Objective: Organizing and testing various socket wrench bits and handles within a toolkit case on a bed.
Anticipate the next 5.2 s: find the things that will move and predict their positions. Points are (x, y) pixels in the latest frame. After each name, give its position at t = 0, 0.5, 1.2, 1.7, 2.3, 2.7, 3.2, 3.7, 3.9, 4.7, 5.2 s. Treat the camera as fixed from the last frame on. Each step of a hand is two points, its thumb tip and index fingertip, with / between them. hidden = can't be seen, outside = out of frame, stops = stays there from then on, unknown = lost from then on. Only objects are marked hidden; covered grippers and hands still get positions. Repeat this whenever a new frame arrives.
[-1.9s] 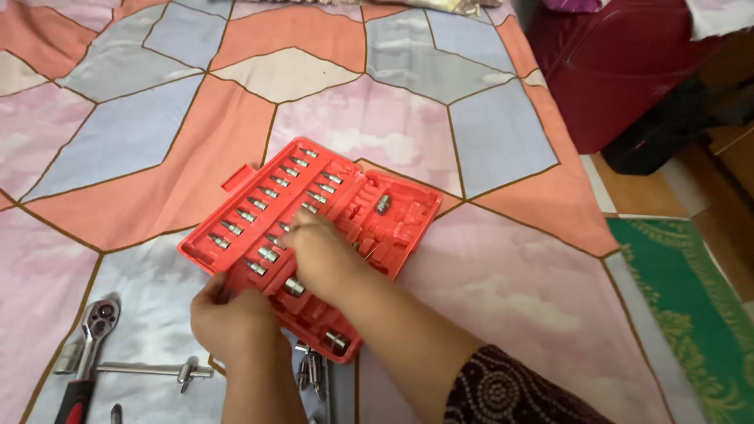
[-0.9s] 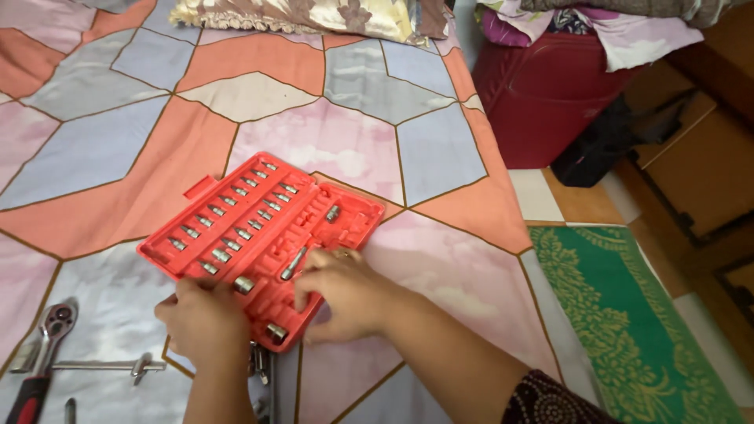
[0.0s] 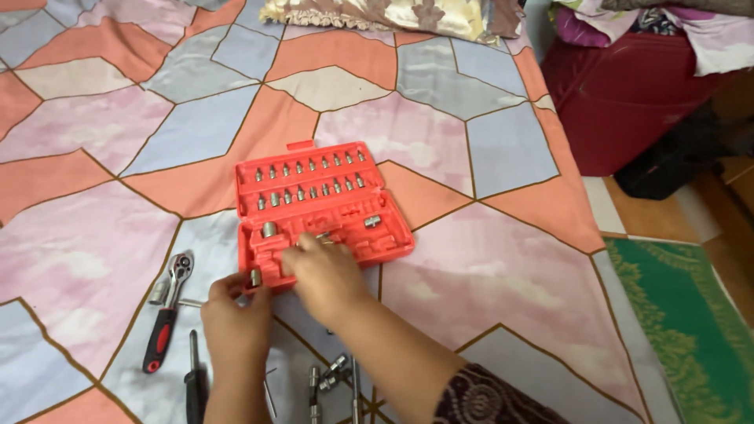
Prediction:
small chrome bit socket: hidden hidden hidden (375, 210) (381, 174) (365, 167) (361, 168) (358, 172) stops
left hand: (263, 285)/(242, 280) (261, 275)/(248, 273) (333, 250)/(322, 242) (350, 221)/(362, 223) (363, 218)/(345, 199) (360, 218)/(343, 198) (355, 218)/(338, 199) (358, 219)/(342, 201) (358, 216)/(342, 201) (362, 218)/(346, 201) (356, 220)/(338, 204)
right hand: (300, 280)/(289, 267) (332, 323)/(329, 294) (363, 266)/(355, 264) (362, 217)/(365, 209) (379, 171)/(386, 173) (364, 172)/(374, 172) (361, 173)/(365, 169) (370, 181)/(367, 183) (369, 181)/(365, 182) (374, 184)/(368, 181) (382, 188)/(369, 176)

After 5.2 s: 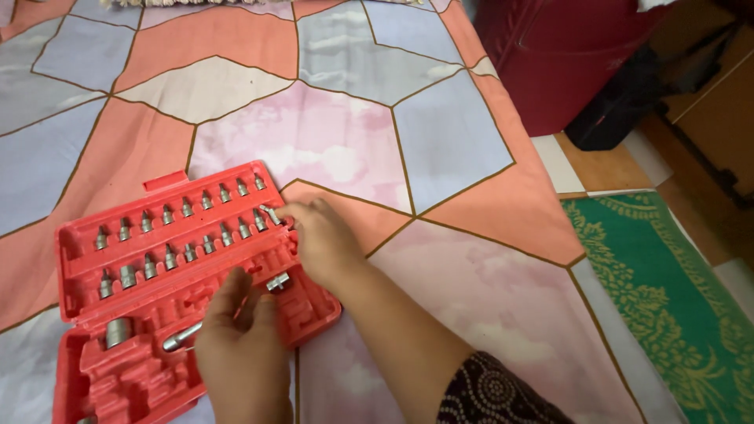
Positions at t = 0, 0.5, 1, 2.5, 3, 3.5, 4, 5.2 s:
red plastic toolkit case: (188, 302) (188, 302) (188, 302) (188, 302) (188, 302) (188, 302) (188, 296) (191, 269)
small chrome bit socket: (272, 216) (270, 209) (255, 207) hidden hidden (278, 218) (277, 211) (277, 211)
small chrome bit socket: hidden hidden hidden (221, 299) (222, 298) (229, 293) (200, 311) outside
left hand: (266, 298)/(239, 273) (263, 297)/(236, 271) (231, 288)/(228, 272) (238, 290)/(224, 280) (236, 290)/(225, 278) (246, 287)/(241, 278) (202, 320)/(215, 307) outside/(152, 413)
right hand: (305, 230)/(283, 215) (267, 222)/(285, 209) (249, 216)/(258, 207) (273, 218)/(276, 218) (285, 235)/(281, 228) (290, 241)/(275, 223) (274, 306)/(252, 290) (209, 387)/(193, 376)

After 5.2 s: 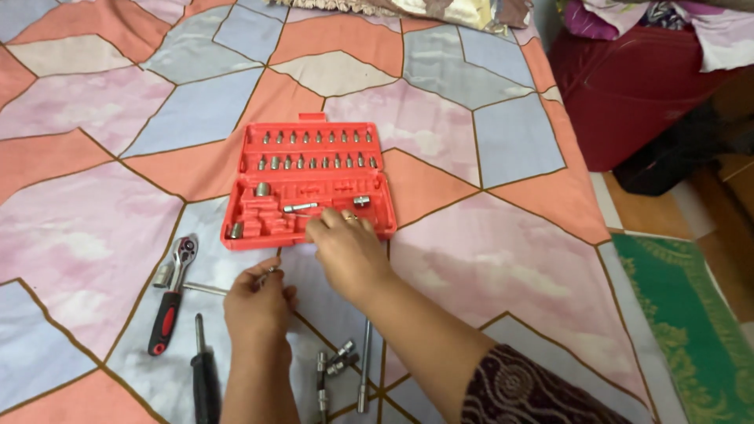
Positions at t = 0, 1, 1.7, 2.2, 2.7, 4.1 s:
small chrome bit socket: (271, 272) (282, 297) (307, 271) (258, 199) (260, 160) (259, 172)
bit socket with thick dark tip: hidden hidden (318, 235) (317, 167) (312, 158) (281, 131)
left hand: (279, 274)/(279, 264) (267, 289)/(261, 281) (297, 254)/(307, 252) (265, 204)/(256, 210) (260, 167)/(248, 171) (260, 175)/(248, 175)
right hand: (323, 249)/(316, 239) (334, 349)/(327, 331) (307, 240)/(313, 230) (309, 172)/(313, 168) (309, 168)/(316, 166) (271, 136)/(282, 134)

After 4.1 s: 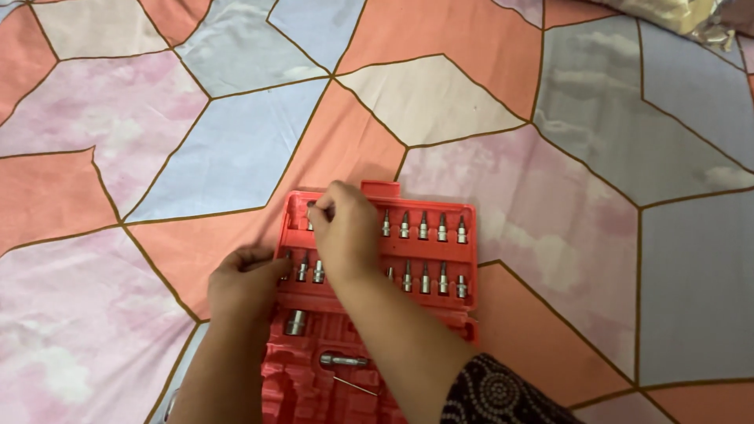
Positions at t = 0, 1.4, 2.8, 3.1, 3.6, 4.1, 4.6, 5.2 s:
small chrome bit socket: (285, 266) (276, 267) (273, 292) stops
bit socket with thick dark tip: (323, 213) (287, 213) (283, 237) stops
left hand: (288, 262)/(273, 254) (276, 266)/(268, 259) (385, 341)/(369, 312) (444, 372)/(426, 342) outside/(438, 423) outside outside outside
right hand: (310, 209)/(325, 208) (300, 246)/(289, 236) (449, 339)/(423, 308) (491, 376)/(468, 346) outside outside outside outside

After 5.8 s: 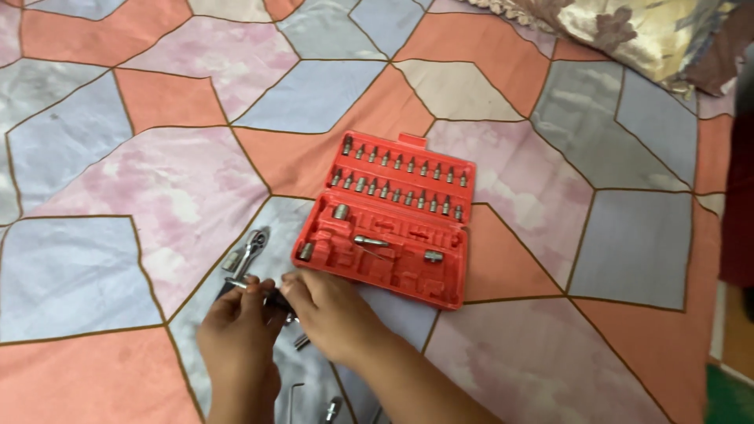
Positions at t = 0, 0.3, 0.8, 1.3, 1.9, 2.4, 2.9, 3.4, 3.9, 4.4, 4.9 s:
red plastic toolkit case: (389, 217) (389, 217) (389, 217) (389, 217) (389, 217) (389, 217) (389, 217) (378, 217) (374, 221) stops
ratchet wrench with red and black grip: (244, 265) (244, 265) (244, 265) (244, 265) (245, 269) (240, 283) (347, 255) (393, 241) (359, 261) (345, 267) (354, 266)
black screwdriver-style handle: (273, 297) (345, 264) (390, 243) (219, 240) (200, 262) stops
left hand: (251, 281)/(265, 286) (317, 260)/(322, 259) (359, 235)/(369, 245) (229, 236)/(216, 221) (245, 279)/(235, 289) (247, 293)/(223, 296) (346, 271)/(334, 270) (343, 277)/(314, 290) (315, 259)/(260, 247) (313, 253)/(298, 235) (326, 252)/(310, 244)
right hand: (288, 285)/(285, 282) (365, 281)/(351, 255) (417, 258)/(398, 233) (298, 256)/(292, 240) (253, 274)/(245, 262) (280, 270)/(274, 258) (340, 245)/(352, 231) (394, 239)/(392, 228) (359, 258)/(353, 243) (356, 270)/(350, 252) (358, 271)/(362, 253)

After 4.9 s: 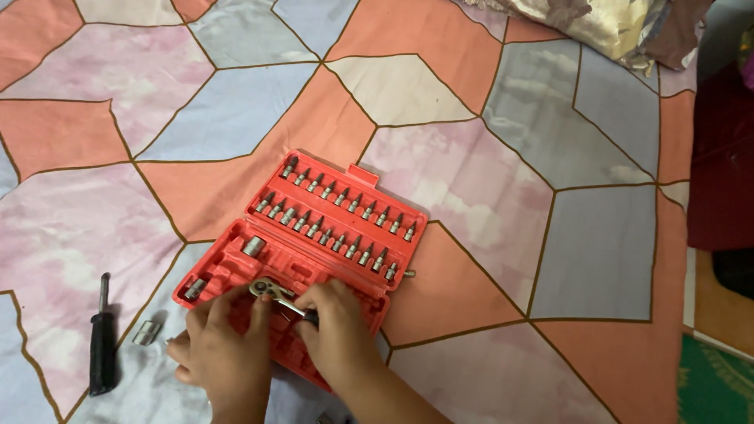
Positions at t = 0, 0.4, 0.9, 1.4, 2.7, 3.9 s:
ratchet wrench with red and black grip: (302, 311) (299, 312) (294, 310) (292, 310) (297, 316) (289, 348)
left hand: (265, 302)/(245, 293) (262, 302)/(243, 285) (268, 302)/(252, 284) (263, 299)/(250, 284) (259, 296)/(244, 282) (254, 324)/(202, 302)
right hand: (301, 327)/(304, 306) (304, 324)/(292, 309) (310, 329)/(296, 309) (303, 340)/(291, 316) (293, 337)/(300, 321) (310, 333)/(309, 316)

